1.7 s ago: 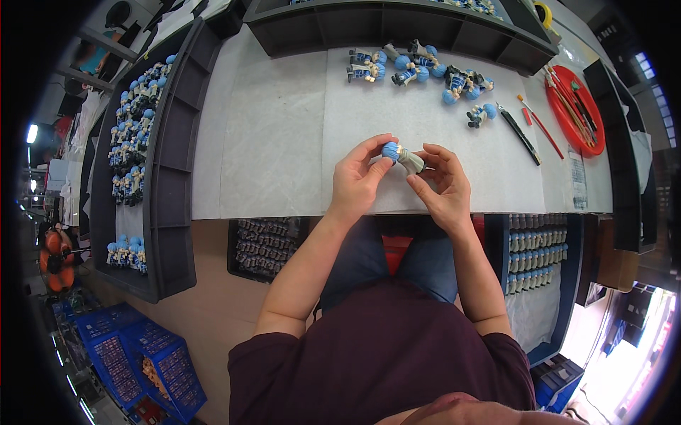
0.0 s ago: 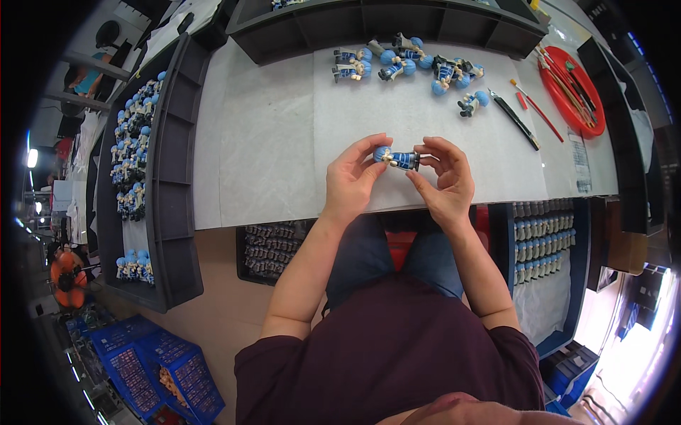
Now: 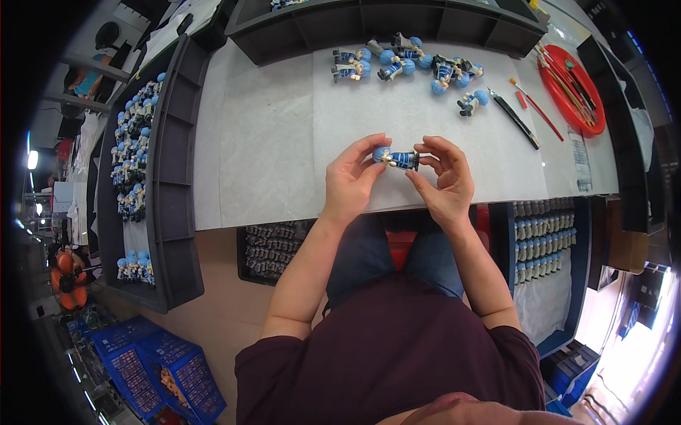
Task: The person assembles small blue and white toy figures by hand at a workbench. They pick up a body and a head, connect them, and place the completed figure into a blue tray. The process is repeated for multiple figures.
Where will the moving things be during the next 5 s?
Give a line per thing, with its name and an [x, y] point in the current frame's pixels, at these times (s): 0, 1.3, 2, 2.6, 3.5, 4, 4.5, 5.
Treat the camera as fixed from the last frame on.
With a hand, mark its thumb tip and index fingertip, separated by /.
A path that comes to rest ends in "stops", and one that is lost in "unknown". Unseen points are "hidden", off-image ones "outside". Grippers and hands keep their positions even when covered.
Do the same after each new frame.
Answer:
blue-haired toy figure: [396, 158] [398, 161] [396, 160] [393, 162] [583, 224] [566, 246] [565, 260] [562, 266]
left hand: [386, 166]/[384, 134] [383, 164]/[386, 137] [380, 158]/[383, 137] [374, 154]/[383, 143] [356, 152]/[360, 142] [350, 151]/[354, 139] stops
right hand: [411, 174]/[430, 140] [407, 177]/[427, 140] [409, 172]/[421, 143] [406, 175]/[413, 153] [579, 228]/[581, 224] [565, 253]/[564, 234] [561, 263]/[565, 242] [561, 268]/[563, 249]

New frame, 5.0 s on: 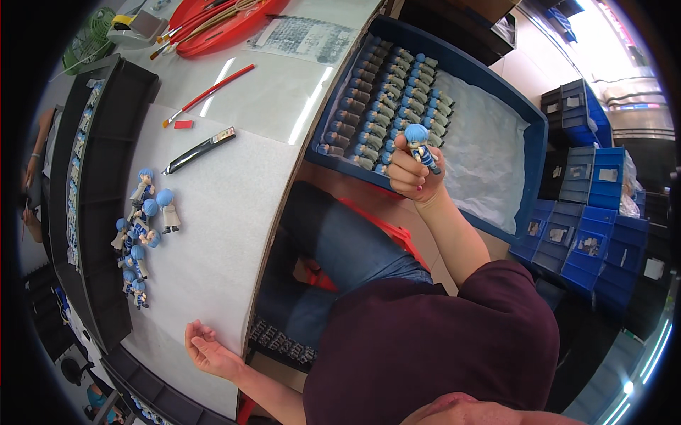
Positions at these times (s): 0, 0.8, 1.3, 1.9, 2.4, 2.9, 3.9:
blue-haired toy figure: [421, 147] [410, 146] [458, 88] [445, 88] [445, 79] hidden hidden
blue-haired toy figure: [139, 294] [139, 294] [139, 294] [139, 294] [139, 294] [139, 294] [190, 306]
right hand: [426, 146]/[394, 140] [423, 147]/[388, 135] [455, 94]/[459, 82] [452, 91]/[445, 81] [453, 89]/[452, 77] [325, 157]/[317, 136] [201, 318]/[183, 303]

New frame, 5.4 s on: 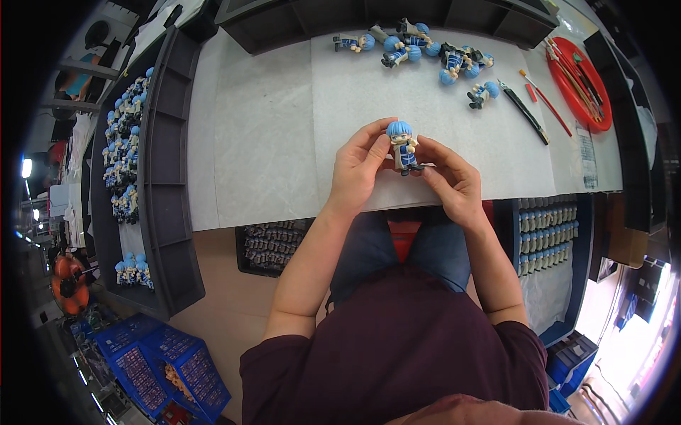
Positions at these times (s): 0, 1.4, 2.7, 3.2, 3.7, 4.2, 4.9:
blue-haired toy figure: [403, 148] [402, 153] [406, 145] [407, 146] [577, 192] [569, 256] hidden
left hand: [386, 137]/[395, 120] [384, 135]/[391, 129] [390, 148]/[388, 116] [387, 151]/[390, 130] [368, 142]/[377, 129] [363, 143]/[369, 129] [399, 99]/[396, 85]
right hand: [426, 171]/[417, 140] [410, 181]/[421, 140] [417, 169]/[434, 129] [416, 165]/[427, 136] [570, 201]/[578, 199] [566, 258]/[569, 259] [582, 239]/[587, 244]

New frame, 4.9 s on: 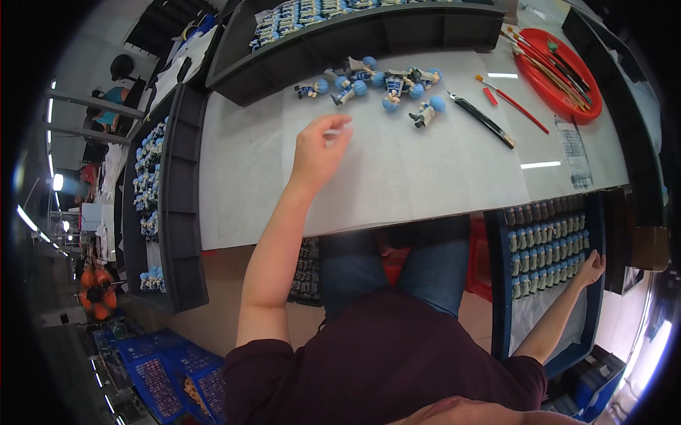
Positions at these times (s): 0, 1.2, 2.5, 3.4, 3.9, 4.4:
blue-haired toy figure: [350, 92] [364, 173] [357, 176] [350, 175] [351, 177] [345, 178]
left hand: [350, 132]/[348, 119] [332, 165]/[344, 155] [328, 163]/[342, 155] [325, 164]/[339, 153] stops
right hand: [594, 250]/[601, 255] [355, 197]/[366, 155] [354, 204]/[364, 159] [354, 199]/[364, 161] [365, 193]/[368, 159] [362, 193]/[367, 160]

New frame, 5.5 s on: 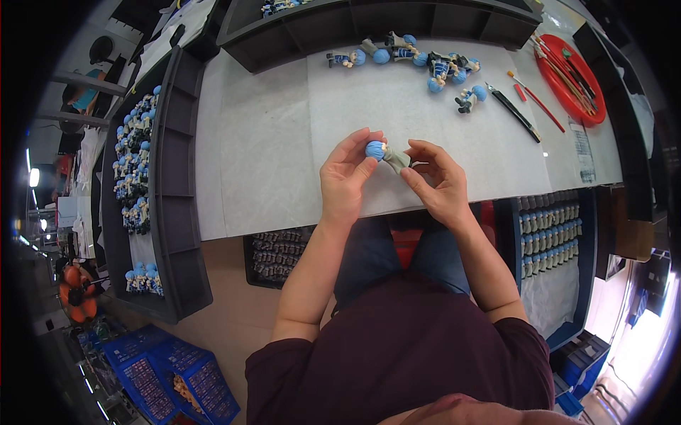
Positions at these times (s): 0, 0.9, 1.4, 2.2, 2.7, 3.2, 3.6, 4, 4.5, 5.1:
blue-haired toy figure: [387, 155] [588, 249] [574, 248] [572, 246] [578, 246] [578, 246] [578, 246] [578, 246] [578, 246] hidden
left hand: [375, 157]/[368, 129] [353, 153]/[356, 137] [354, 155]/[352, 138] [354, 153]/[356, 138] [355, 155]/[357, 139] [358, 154]/[359, 139] [357, 154]/[358, 139] [356, 156]/[358, 140] [359, 156]/[362, 141] [400, 167]/[402, 150]
right hand: [405, 171]/[411, 142] [585, 253]/[590, 254] [574, 254]/[577, 254] [572, 251]/[576, 247] [539, 274]/[539, 264] [527, 279]/[525, 270] [539, 262]/[546, 258] [550, 258]/[552, 256] [564, 250]/[568, 250] [576, 235]/[585, 232]

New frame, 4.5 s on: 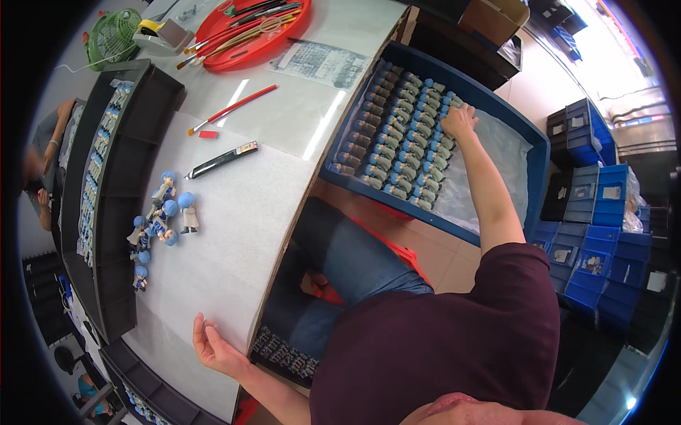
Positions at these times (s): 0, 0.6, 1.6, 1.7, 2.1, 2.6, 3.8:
blue-haired toy figure: [140, 278] [140, 278] [160, 290] [166, 292] [185, 295] [196, 311] [195, 311]
left hand: [207, 328]/[198, 318] [220, 316]/[209, 306] [182, 280]/[166, 274] [186, 283]/[169, 279] [174, 289]/[165, 283] [185, 314]/[179, 300] [188, 316]/[179, 302]
right hand: [447, 119]/[452, 112] [443, 92]/[447, 78] [236, 325]/[207, 315] [242, 331]/[212, 317] [207, 316]/[191, 299] [214, 311]/[200, 299] [212, 308]/[195, 292]

